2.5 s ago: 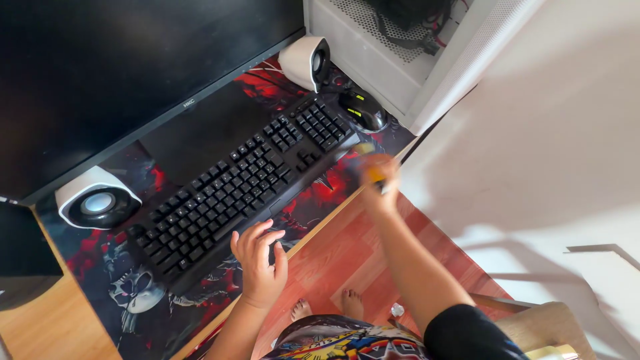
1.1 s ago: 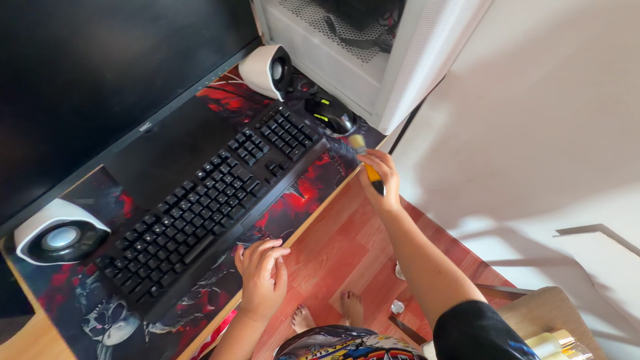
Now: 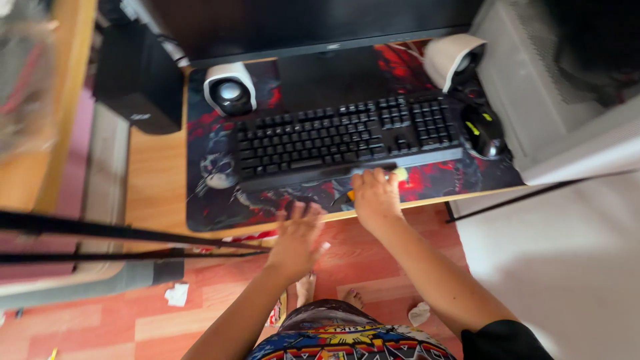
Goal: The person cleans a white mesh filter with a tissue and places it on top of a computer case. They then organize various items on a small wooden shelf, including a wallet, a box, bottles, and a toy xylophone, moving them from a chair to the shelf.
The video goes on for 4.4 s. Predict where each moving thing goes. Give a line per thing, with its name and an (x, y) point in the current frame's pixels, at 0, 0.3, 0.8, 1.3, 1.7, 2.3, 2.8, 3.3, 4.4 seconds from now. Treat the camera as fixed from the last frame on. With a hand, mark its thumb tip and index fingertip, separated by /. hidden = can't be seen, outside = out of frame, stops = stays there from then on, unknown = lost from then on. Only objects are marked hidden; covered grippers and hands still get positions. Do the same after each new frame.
yellow-handled paintbrush: (372, 184) (353, 188) stops
frosted bottle with gold cap: outside outside outside outside outside outside outside outside (228, 231)
cream pump bottle with clear cap: outside outside outside outside outside outside outside outside (276, 202)
left hand: (324, 244)/(320, 211) (306, 248)/(306, 241) (322, 251)/(317, 248) (405, 354)/(385, 341) outside outside outside outside (244, 249)/(230, 216)
right hand: (362, 192)/(360, 181) (354, 194)/(348, 183) (369, 239)/(376, 242) outside outside outside outside outside (270, 198)/(275, 179)

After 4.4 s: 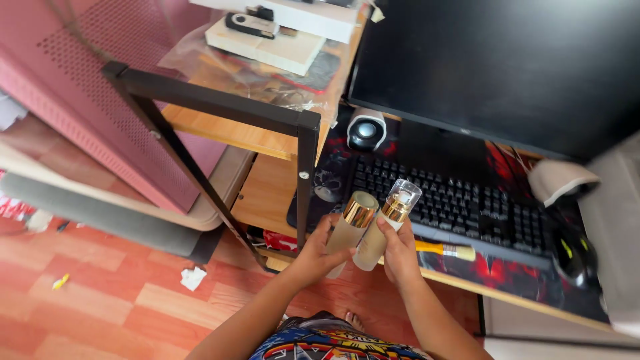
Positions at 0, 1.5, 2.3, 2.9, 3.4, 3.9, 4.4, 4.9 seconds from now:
frosted bottle with gold cap: (349, 230) (263, 154) (274, 156) hidden hidden hidden hidden hidden
cream pump bottle with clear cap: (385, 226) (285, 171) (293, 161) hidden hidden hidden (304, 146) (309, 132)
left hand: (353, 252)/(348, 219) (279, 157)/(263, 132) (286, 159)/(268, 144) (290, 145)/(284, 135) (268, 122)/(259, 114) (248, 139)/(240, 131) (244, 180)/(234, 171) (252, 245)/(259, 235)
right hand: (382, 220)/(386, 208) (286, 163)/(293, 146) (307, 160)/(311, 155) (319, 147)/(317, 139) (316, 160)/(310, 134) (313, 159)/(311, 133) (312, 146)/(313, 144) (324, 198)/(322, 199)

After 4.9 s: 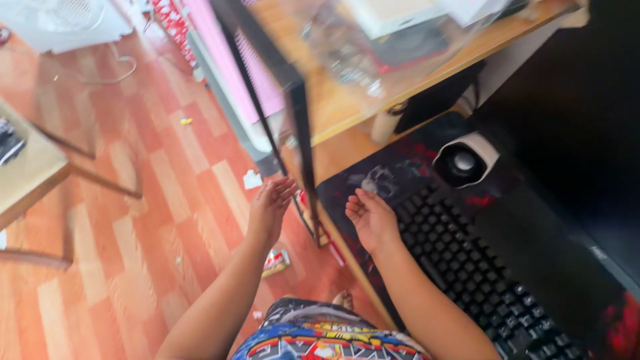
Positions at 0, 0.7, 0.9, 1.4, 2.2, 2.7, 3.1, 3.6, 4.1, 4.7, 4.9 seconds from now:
frosted bottle with gold cap: hidden hidden hidden (378, 119) hidden hidden (362, 123) (367, 128) (377, 121) hidden hidden
left hand: (271, 182)/(284, 179) (259, 266)/(259, 263) (232, 257)/(231, 259) (389, 199)/(391, 185) (433, 96)/(418, 58) (434, 87)/(415, 57) (347, 113)/(345, 109) (367, 122)/(355, 116) (372, 158)/(369, 140) (382, 270)/(386, 267) outside
right hand: (362, 193)/(360, 192) (276, 268)/(267, 269) (277, 265)/(270, 261) (405, 163)/(409, 148) (395, 160)/(413, 140) (394, 157)/(408, 140) (388, 134)/(406, 120) (386, 133)/(405, 124) (401, 150)/(414, 136) (402, 310)/(407, 307) outside

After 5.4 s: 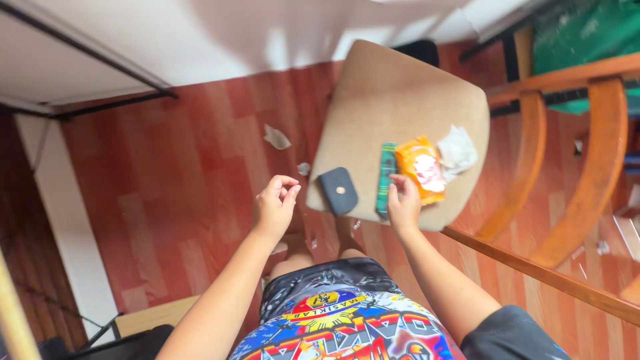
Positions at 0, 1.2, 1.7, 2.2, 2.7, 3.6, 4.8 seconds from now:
orange wet wipes pack: (422, 171) (388, 157) (368, 154) (393, 162) (395, 169) (300, 176) (234, 297)
black wallet with gold button: (338, 190) (338, 190) (338, 190) (338, 190) (338, 190) (338, 190) (274, 249)
green plaid necktie: (386, 178) (386, 178) (386, 178) (386, 178) (386, 178) (381, 181) (283, 221)
left hand: (296, 190)/(293, 186) (377, 144)/(371, 139) (347, 136)/(346, 137) (390, 175)/(374, 157) (389, 191)/(377, 157) (299, 183)/(290, 177) (239, 302)/(224, 288)
right hand: (391, 185)/(393, 178) (404, 186)/(391, 193) (413, 181)/(425, 170) (408, 171)/(409, 166) (405, 173)/(403, 169) (385, 192)/(395, 189) (277, 221)/(277, 214)

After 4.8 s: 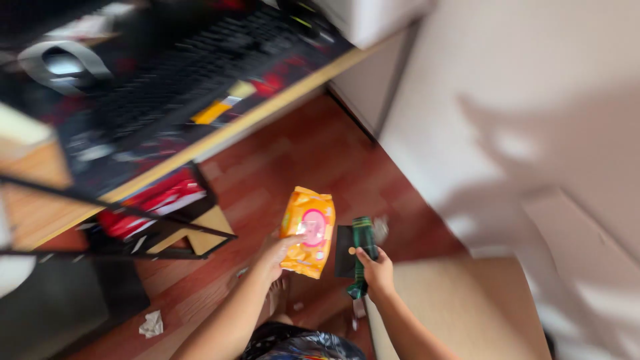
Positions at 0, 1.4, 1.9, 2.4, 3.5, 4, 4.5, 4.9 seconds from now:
orange wet wipes pack: (307, 232) (52, 219) (81, 166) (110, 159) hidden (142, 156) stops
black wallet with gold button: (346, 251) (60, 196) (113, 182) (58, 150) outside hidden outside outside
green plaid necktie: (363, 252) (104, 186) (140, 176) (82, 140) (13, 133) hidden outside outside
left hand: (306, 237)/(304, 224) (20, 241)/(22, 224) (55, 170)/(42, 159) (72, 139)/(96, 121) outside/(15, 147) outside outside outside
right hand: (359, 248)/(361, 246) (156, 170)/(157, 169) (181, 166)/(181, 164) (134, 136)/(133, 133) (80, 112)/(92, 127) outside outside outside

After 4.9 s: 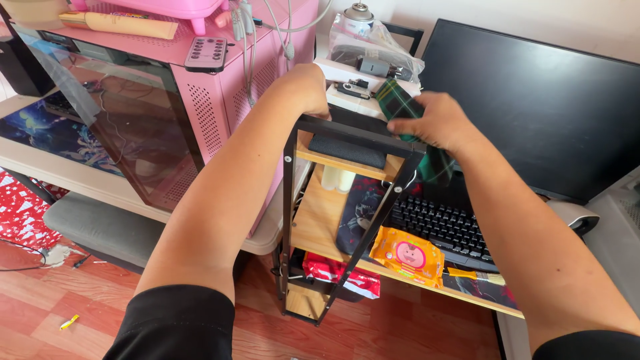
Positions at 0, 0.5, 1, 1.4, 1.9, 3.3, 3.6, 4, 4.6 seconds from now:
green plaid necktie: (412, 126) (370, 116) (359, 124) (343, 139) stops
small silver remote control: (206, 54) (206, 54) (206, 54) (206, 54) (217, 49) (355, 119) (343, 118) stops
left hand: (328, 118)/(317, 109) (326, 95)/(327, 90) (337, 95)/(324, 107) (309, 84)/(304, 79) (219, 58)/(204, 33) (334, 126)/(339, 112) (350, 103)/(340, 95) (306, 118)/(305, 111) (223, 188)/(209, 150)
right hand: (393, 131)/(407, 120) (381, 108)/(377, 98) (392, 129)/(387, 124) (380, 90)/(383, 85) (299, 81)/(302, 77) (371, 134)/(374, 122) (375, 117)/(387, 114) (333, 131)/(340, 123) (261, 229)/(263, 213)

